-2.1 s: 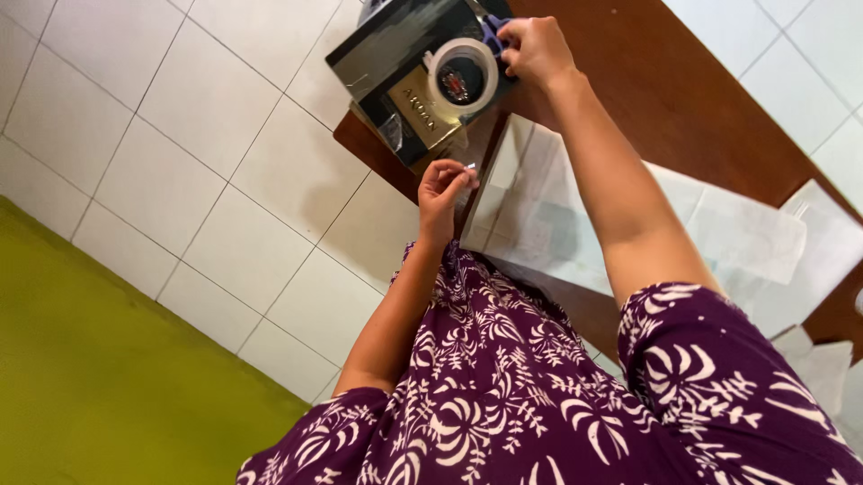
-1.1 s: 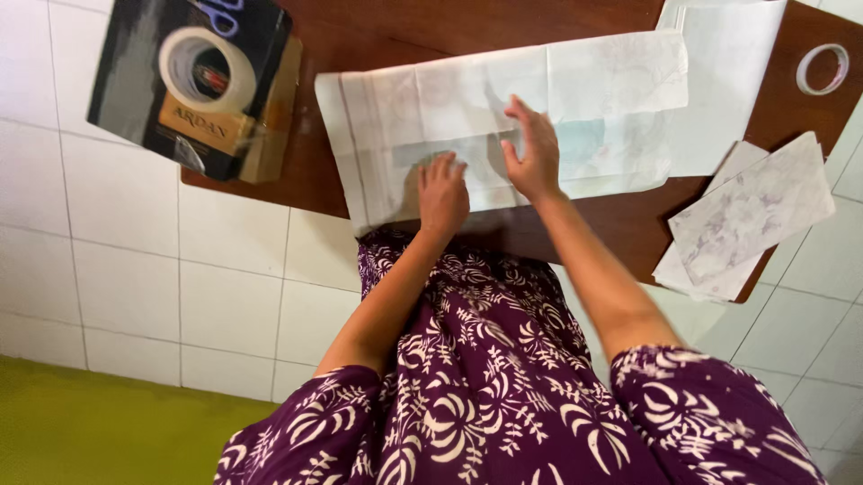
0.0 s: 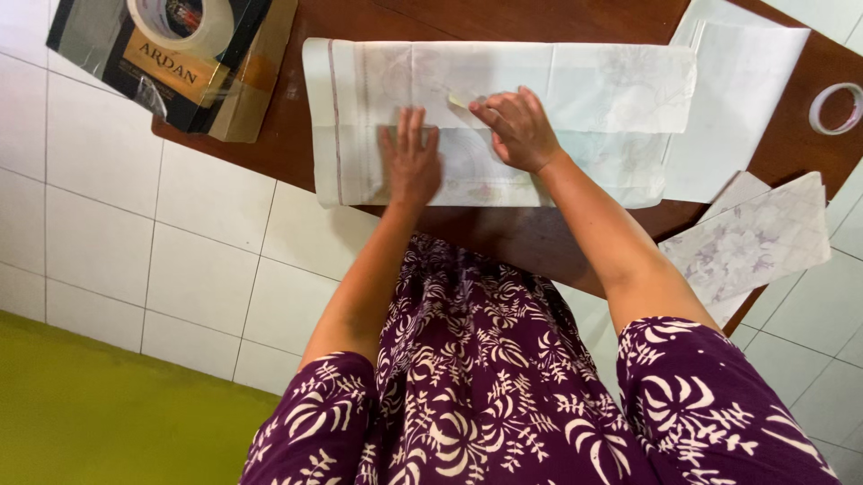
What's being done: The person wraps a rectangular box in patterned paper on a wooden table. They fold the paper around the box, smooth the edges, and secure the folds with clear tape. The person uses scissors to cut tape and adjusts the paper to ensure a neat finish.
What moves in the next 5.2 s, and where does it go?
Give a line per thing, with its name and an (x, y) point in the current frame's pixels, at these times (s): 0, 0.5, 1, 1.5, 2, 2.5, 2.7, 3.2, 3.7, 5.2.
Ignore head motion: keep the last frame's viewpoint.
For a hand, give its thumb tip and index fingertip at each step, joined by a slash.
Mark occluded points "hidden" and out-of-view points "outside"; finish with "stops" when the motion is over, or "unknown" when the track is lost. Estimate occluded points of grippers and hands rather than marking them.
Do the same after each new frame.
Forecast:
box wrapped in pale patterned paper: (496, 124) (495, 123) (495, 130) (495, 126) (494, 127) (493, 129) (491, 129) (492, 128) (492, 127) (471, 124)
piece of clear tape: (457, 101) (454, 106) (450, 110) (458, 103) (422, 138) (421, 136) (420, 136) (422, 133) (420, 134) (394, 133)
left hand: (437, 152)/(435, 122) (417, 132)/(417, 117) (409, 133)/(412, 129) (403, 151)/(411, 132) (394, 159)/(410, 131) (394, 160)/(412, 132) (394, 160)/(410, 132) (406, 160)/(425, 128) (406, 166)/(421, 130) (235, 107)/(239, 106)
right hand: (497, 126)/(472, 102) (485, 121)/(463, 101) (485, 124)/(460, 109) (486, 137)/(470, 105) (444, 138)/(448, 144) (441, 134)/(445, 140) (441, 134)/(443, 140) (437, 131)/(447, 140) (431, 141)/(463, 143) outside

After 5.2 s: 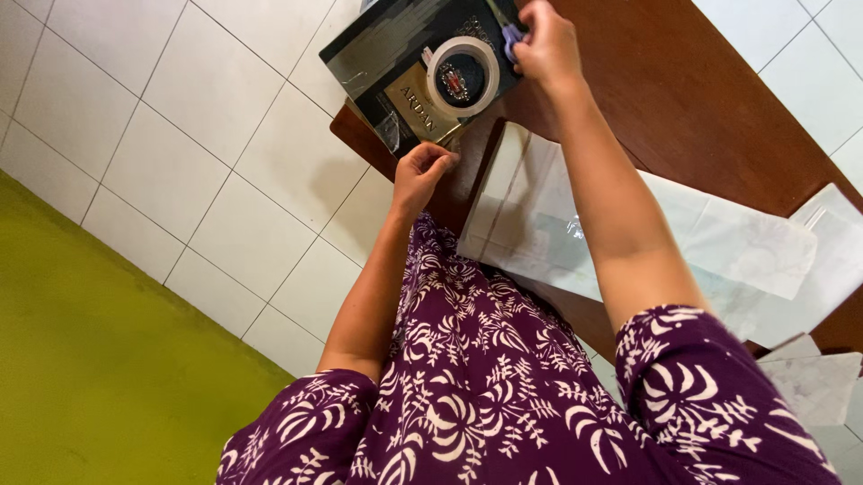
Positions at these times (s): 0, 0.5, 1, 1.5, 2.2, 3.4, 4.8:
purple-handled scissors: (507, 32) (519, 153) (477, 152) (485, 152) (494, 147) (522, 140) (481, 150)
piece of clear tape: (450, 139) (461, 144) (465, 141) (452, 155) (471, 139) (492, 146) (487, 138)
left hand: (448, 157)/(449, 156) (459, 167)/(453, 167) (474, 170)/(469, 167) (449, 170)/(451, 172) (470, 152)/(461, 145) (482, 150)/(488, 146) (495, 152)/(495, 148)
right hand: (520, 33)/(525, 11) (512, 171)/(513, 150) (466, 166)/(487, 147) (489, 166)/(502, 147) (474, 144)/(502, 136) (505, 144)/(517, 138) (508, 176)/(542, 160)

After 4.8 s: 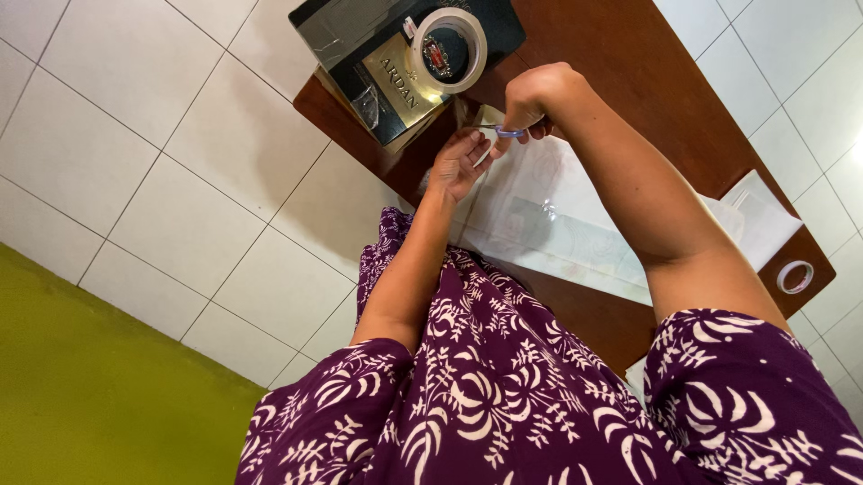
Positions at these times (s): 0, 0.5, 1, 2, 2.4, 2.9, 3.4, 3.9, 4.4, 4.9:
box wrapped in pale patterned paper: (587, 216) (587, 216) (587, 216) (587, 216) (587, 216) (587, 216) (587, 216) (587, 216) (604, 212) (605, 213)
purple-handled scissors: (499, 131) (496, 132) (489, 130) (388, 128) (361, 71) (366, 74) (342, 54) stops
piece of clear tape: (465, 121) (464, 121) (464, 125) hidden hidden hidden (450, 150) (525, 183) (625, 206) (608, 192)
left hand: (474, 136)/(472, 132) (473, 138)/(474, 134) (472, 137)/(471, 135) (455, 166)/(457, 163) (440, 164)/(447, 160) (432, 159)/(438, 155) (430, 151)/(439, 141) (497, 189)/(507, 168) (526, 242)/(537, 235) (535, 224)/(569, 204)
right hand: (498, 160)/(529, 144) (494, 162)/(525, 144) (488, 158)/(516, 145) (401, 138)/(403, 117) (382, 101)/(383, 70) (379, 106)/(386, 74) (461, 139)/(468, 129) (524, 194)/(526, 197) (611, 225)/(632, 203) (605, 206)/(610, 190)

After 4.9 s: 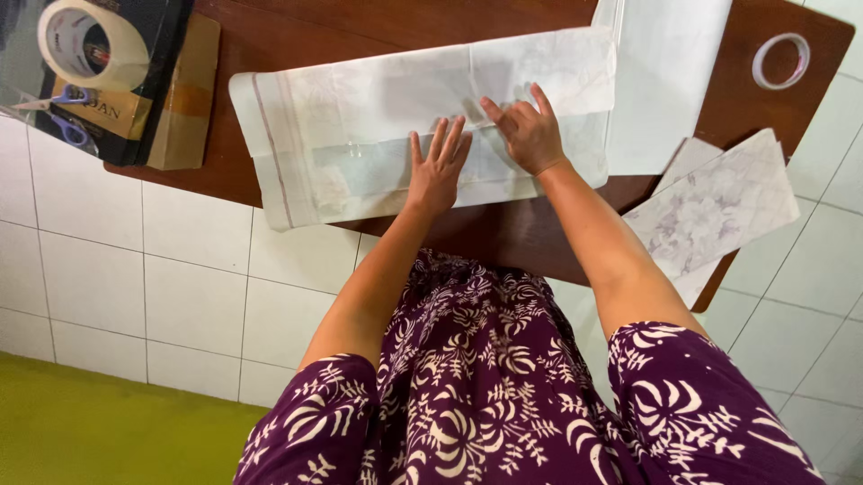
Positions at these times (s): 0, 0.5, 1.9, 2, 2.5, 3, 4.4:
piece of clear tape: (477, 100) (501, 110) (485, 128) (484, 135) stops
left hand: (444, 175)/(466, 135) (446, 173)/(463, 136) (462, 156)/(465, 121) (462, 160)/(466, 123) (456, 165)/(464, 123) (475, 228)/(485, 187) (372, 210)/(372, 203)
right hand: (502, 116)/(482, 96) (505, 106)/(509, 102) (493, 121)/(515, 111) (501, 118)/(525, 96) (520, 130)/(543, 96) (521, 182)/(531, 150) (384, 71)/(386, 39)

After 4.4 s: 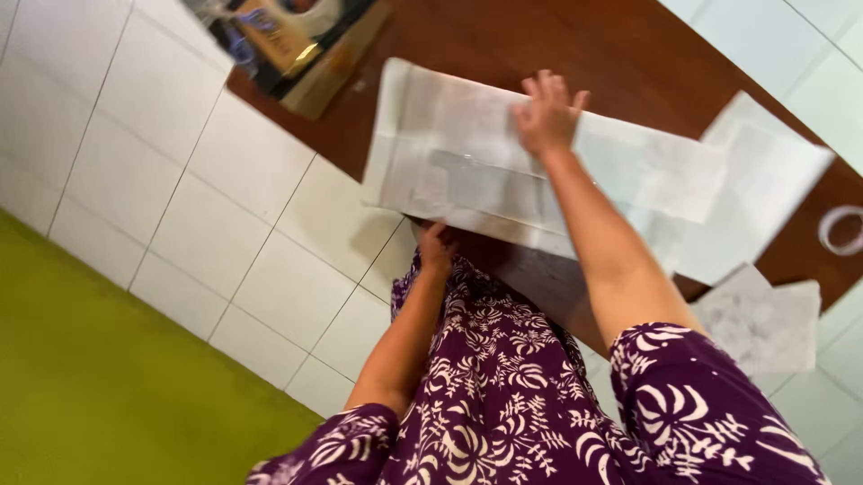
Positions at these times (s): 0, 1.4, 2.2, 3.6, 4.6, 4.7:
box wrapped in pale patterned paper: (539, 168) (547, 219) (536, 257) (505, 278) stops
left hand: (443, 217)/(443, 210) (478, 212)/(486, 185) (455, 246)/(465, 240) (427, 255)/(433, 259) (461, 242)/(475, 244) (463, 242)/(474, 244)
right hand: (516, 104)/(529, 78) (595, 252)/(601, 264) (585, 339)/(592, 290) (440, 291)/(436, 284) (464, 278)/(458, 274) (468, 280)/(464, 280)

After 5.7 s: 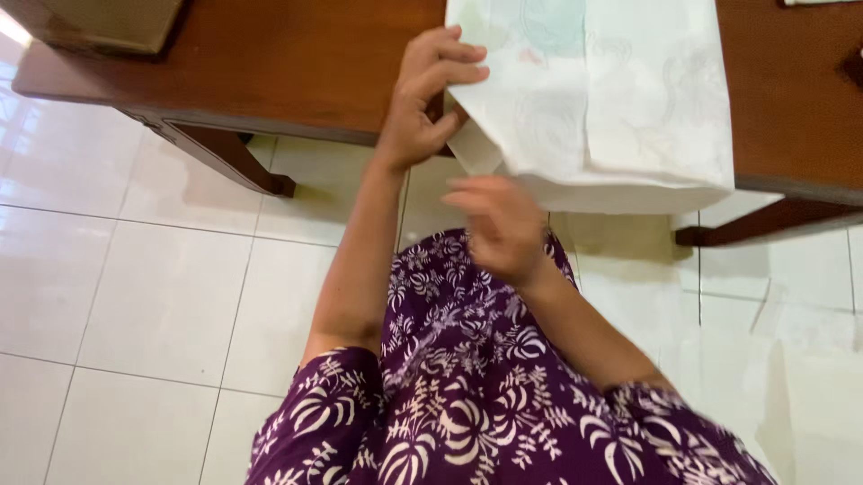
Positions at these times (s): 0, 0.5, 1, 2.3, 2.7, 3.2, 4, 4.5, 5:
box wrapped in pale patterned paper: (588, 74) (592, 77) (591, 78) (600, 105) (601, 99) (610, 95) (598, 104) (613, 93) (617, 100)
left hand: (462, 106)/(480, 76) (468, 102)/(481, 73) (456, 107)/(497, 77) (498, 108)/(543, 98) (514, 98)/(518, 91) (514, 123)/(543, 110) (562, 114)/(564, 102) (560, 124)/(571, 108) (578, 126)/(650, 88)
right hand: (476, 202)/(457, 197) (485, 189)/(485, 149) (471, 222)/(469, 187) (644, 181)/(729, 154) (567, 143)/(552, 107) (569, 166)/(563, 144) (608, 181)/(666, 155) (639, 167)/(746, 111) (682, 201)/(765, 188)

